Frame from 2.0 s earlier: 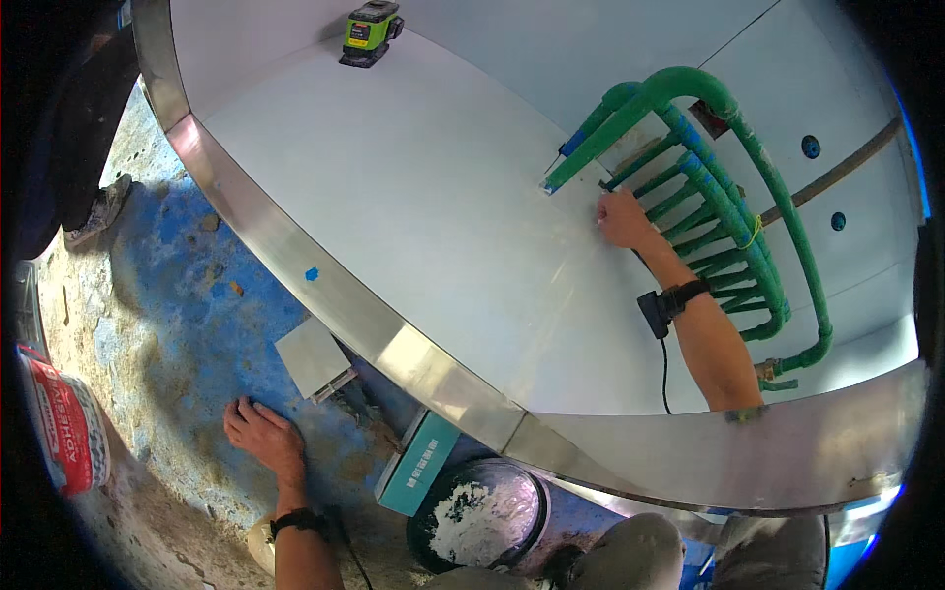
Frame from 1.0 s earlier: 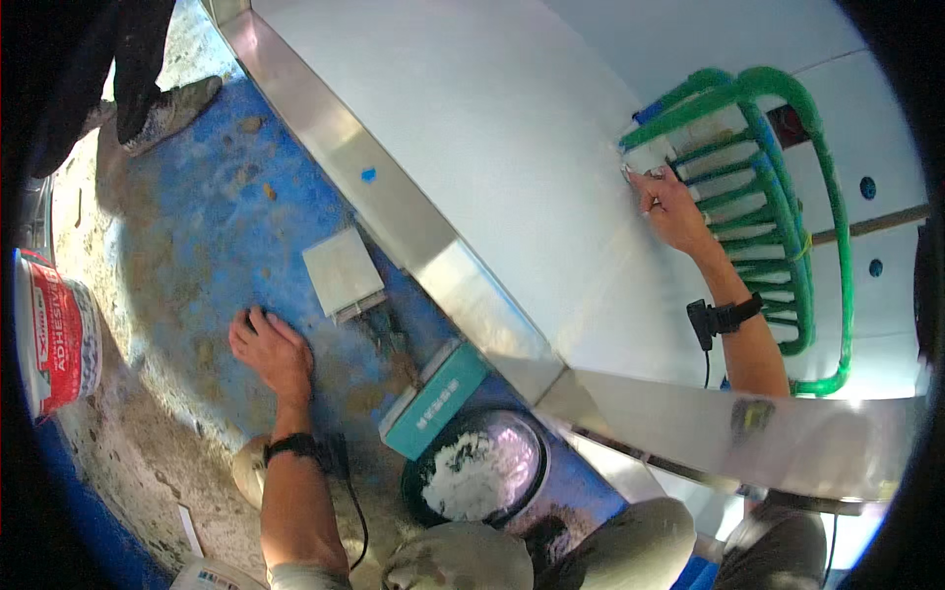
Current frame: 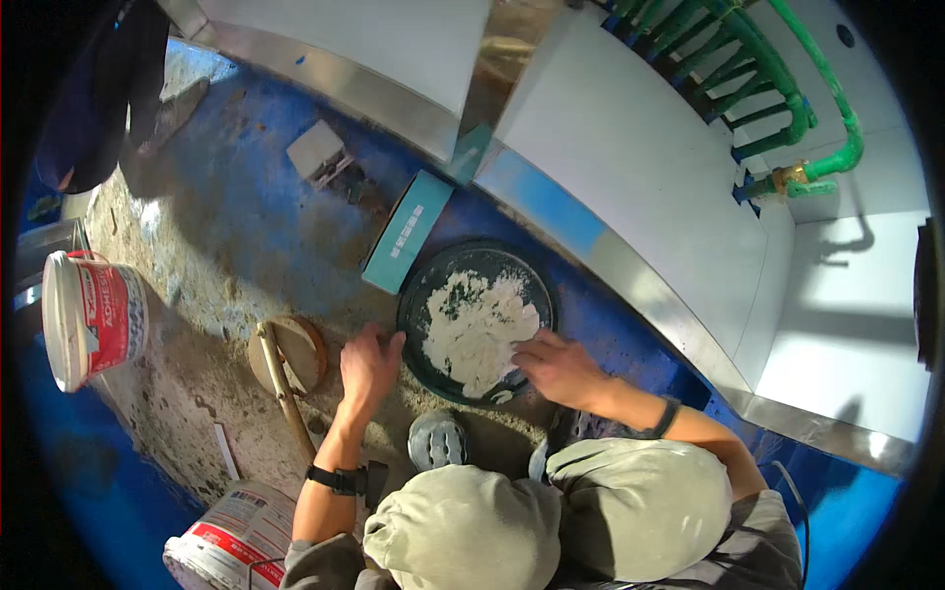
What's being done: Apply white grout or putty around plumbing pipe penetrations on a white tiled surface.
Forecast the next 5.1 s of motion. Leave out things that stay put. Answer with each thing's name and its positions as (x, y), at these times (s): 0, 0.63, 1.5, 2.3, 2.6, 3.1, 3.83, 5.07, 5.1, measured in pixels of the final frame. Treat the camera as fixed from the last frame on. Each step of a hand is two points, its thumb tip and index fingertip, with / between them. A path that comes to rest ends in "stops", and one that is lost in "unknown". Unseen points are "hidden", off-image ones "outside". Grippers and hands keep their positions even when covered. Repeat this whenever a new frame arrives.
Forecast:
round dark green tray of white putty: (477, 324) (476, 331) (617, 298) (649, 196) (622, 195) stops
left hand: (397, 336)/(380, 337) (390, 357)/(374, 351) (453, 353)/(434, 309) (547, 174)/(538, 160) (512, 169)/(497, 171) (507, 170)/(488, 175) (515, 173)/(503, 176) stops
right hand: (531, 376)/(518, 361) (489, 383)/(486, 374) (593, 392)/(592, 381) (735, 244)/(727, 224) (752, 242)/(746, 230) (734, 238)/(730, 226) (745, 254)/(739, 246) (737, 239)/(735, 236) (740, 237)/(738, 233)

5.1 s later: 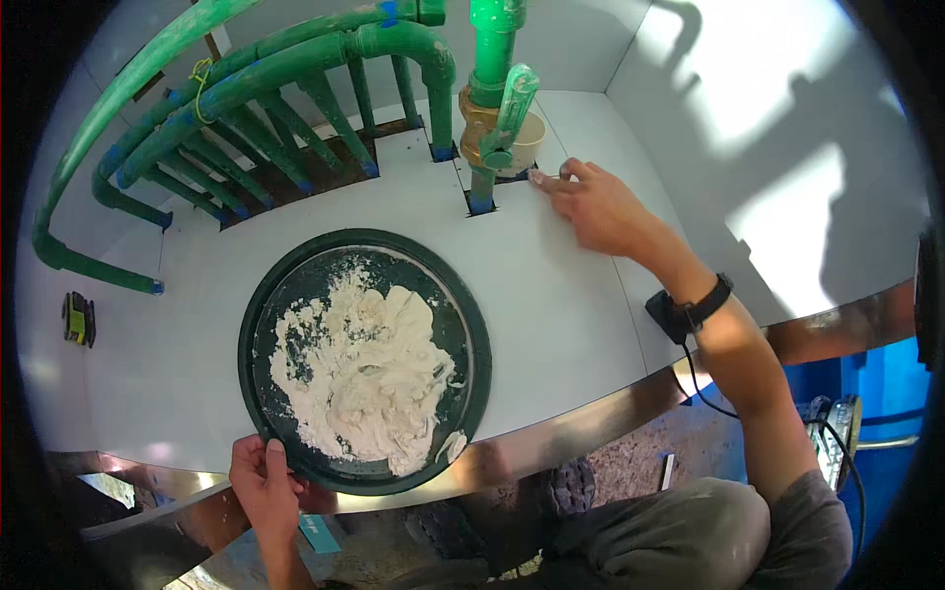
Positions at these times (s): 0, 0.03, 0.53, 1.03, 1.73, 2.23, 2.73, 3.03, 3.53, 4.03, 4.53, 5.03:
round dark green tray of white putty: (365, 361) (365, 362) (369, 359) (365, 363) (355, 366) (350, 367) (354, 369) (357, 368) (353, 368) (352, 369) (351, 366) (335, 368)
right hand: (569, 213)/(565, 208) (570, 205)/(566, 200) (595, 237)/(581, 232) (458, 399)/(428, 393) (510, 291)/(502, 261) (541, 209)/(538, 207) (563, 222)/(557, 213) (540, 218)/(541, 198) (568, 217)/(561, 212) (549, 216)/(537, 209) (551, 235)/(527, 226) (525, 188)/(523, 182)

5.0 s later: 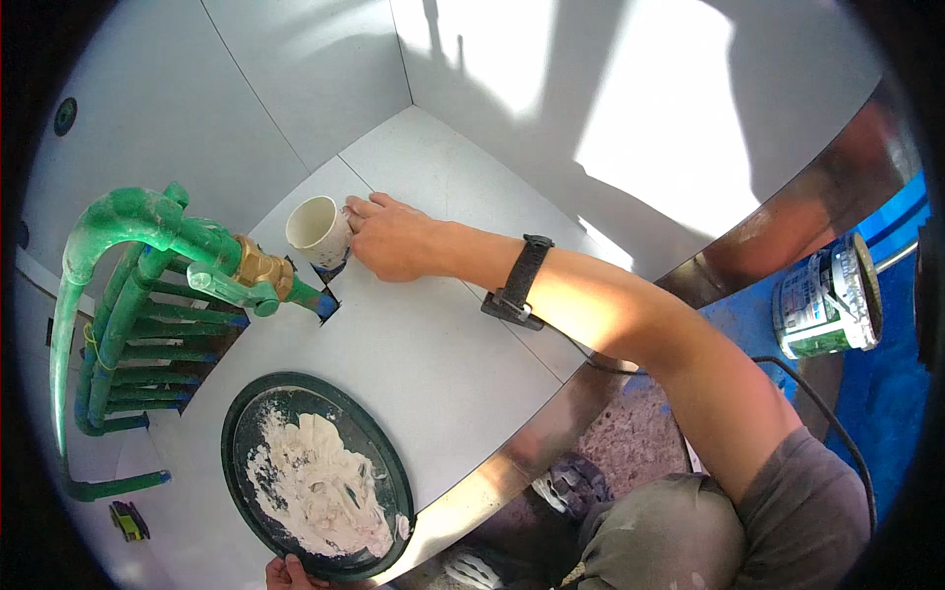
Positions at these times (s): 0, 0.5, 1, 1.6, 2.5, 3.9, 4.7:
right hand: (373, 252)/(372, 245) (371, 223)/(369, 227) (378, 239)/(376, 239) (381, 218)/(386, 220) (417, 260)/(424, 253) (388, 188)/(388, 185) (377, 493)/(347, 498)

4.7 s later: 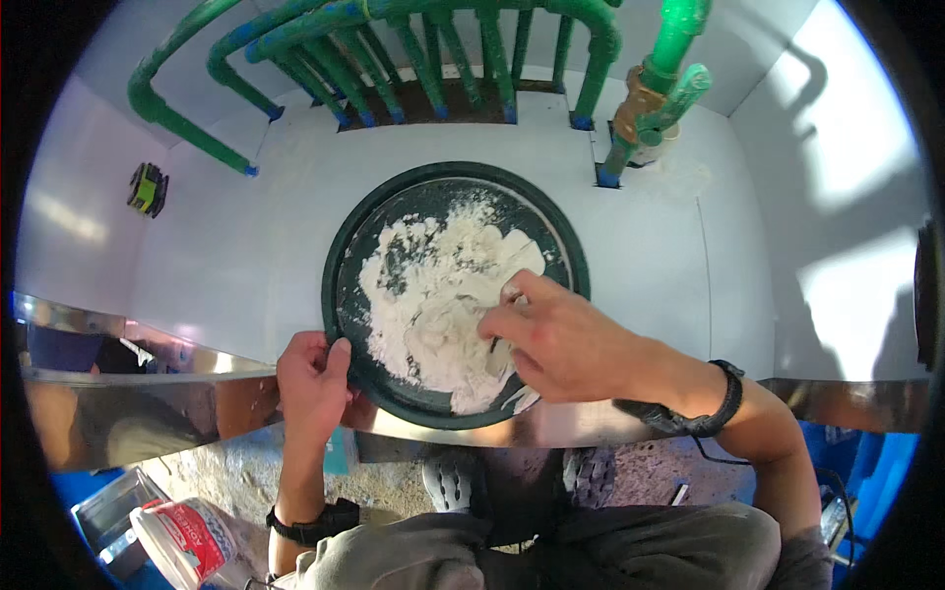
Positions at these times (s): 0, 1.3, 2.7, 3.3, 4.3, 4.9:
round dark green tray of white putty: (455, 295) (426, 298) (425, 298) (427, 297) (445, 298) (455, 296)
left hand: (343, 341)/(335, 344) (318, 341)/(314, 349) (317, 340)/(315, 349) (319, 342)/(311, 348) (329, 344)/(324, 350) (337, 342)/(332, 348)
right hand: (525, 353)/(492, 334) (643, 205)/(634, 197) (663, 206)/(658, 206) (634, 211)/(629, 213) (635, 232)/(615, 215) (639, 239)/(637, 232)

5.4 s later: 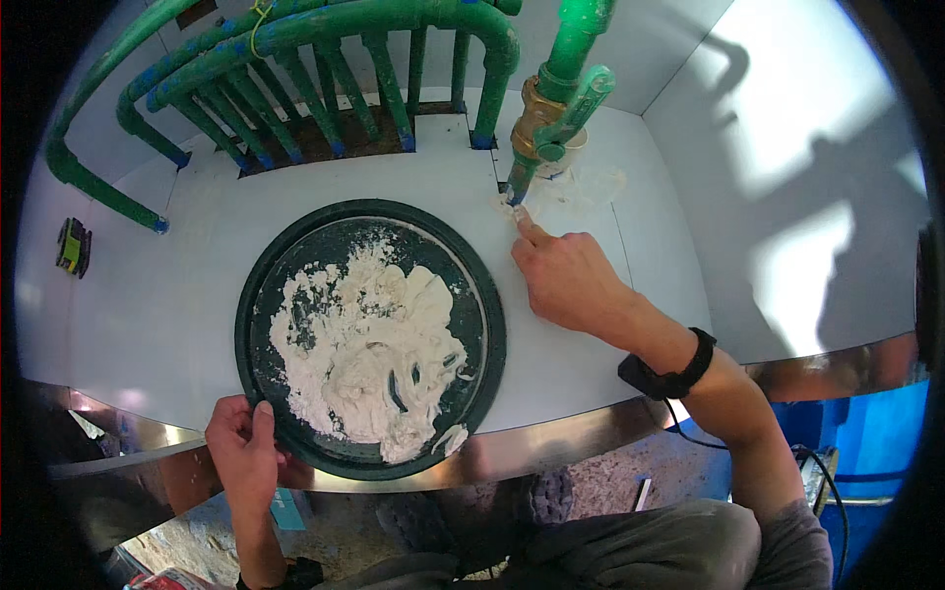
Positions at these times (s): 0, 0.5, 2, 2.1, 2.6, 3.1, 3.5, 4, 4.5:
right hand: (539, 275)/(537, 260) (558, 265)/(551, 256) (558, 213)/(548, 209) (553, 224)/(546, 218) (554, 209)/(551, 212) (537, 245)/(533, 247) (519, 252)/(513, 239) (522, 252)/(524, 247) (510, 266)/(514, 265)

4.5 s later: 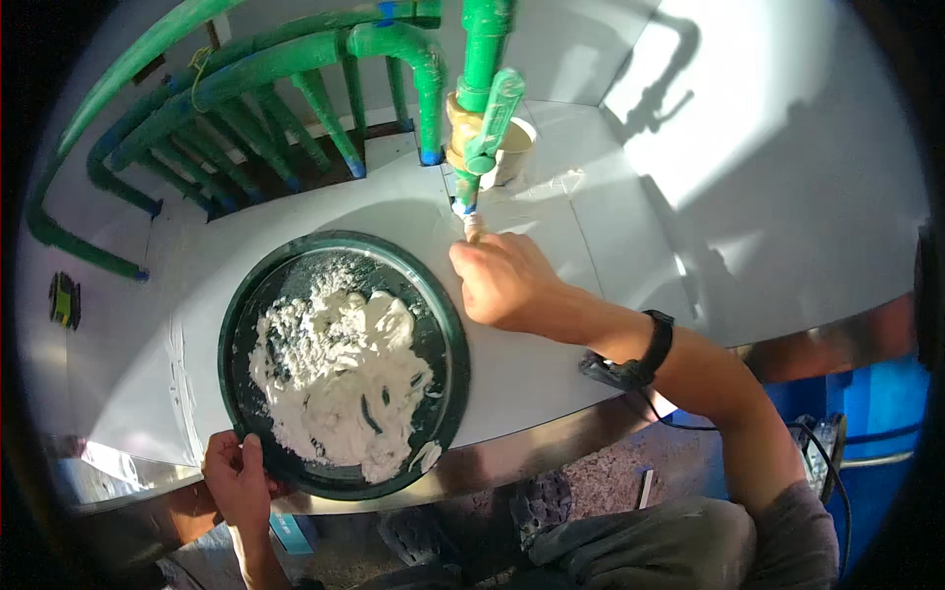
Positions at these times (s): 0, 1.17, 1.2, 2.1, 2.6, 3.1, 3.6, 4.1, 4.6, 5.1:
round dark green tray of white putty: (344, 366) (337, 365) (337, 366) (336, 364) (336, 365) (336, 366) (326, 366) (319, 366) (325, 365) (329, 367)
right hand: (475, 278)/(479, 276) (556, 204)/(557, 209) (551, 210)/(555, 215) (513, 243)/(513, 241) (539, 234)/(533, 223) (504, 222)/(509, 224) (517, 227)/(532, 236) (491, 212)/(489, 204) (512, 230)/(516, 230) (524, 219)/(530, 221)

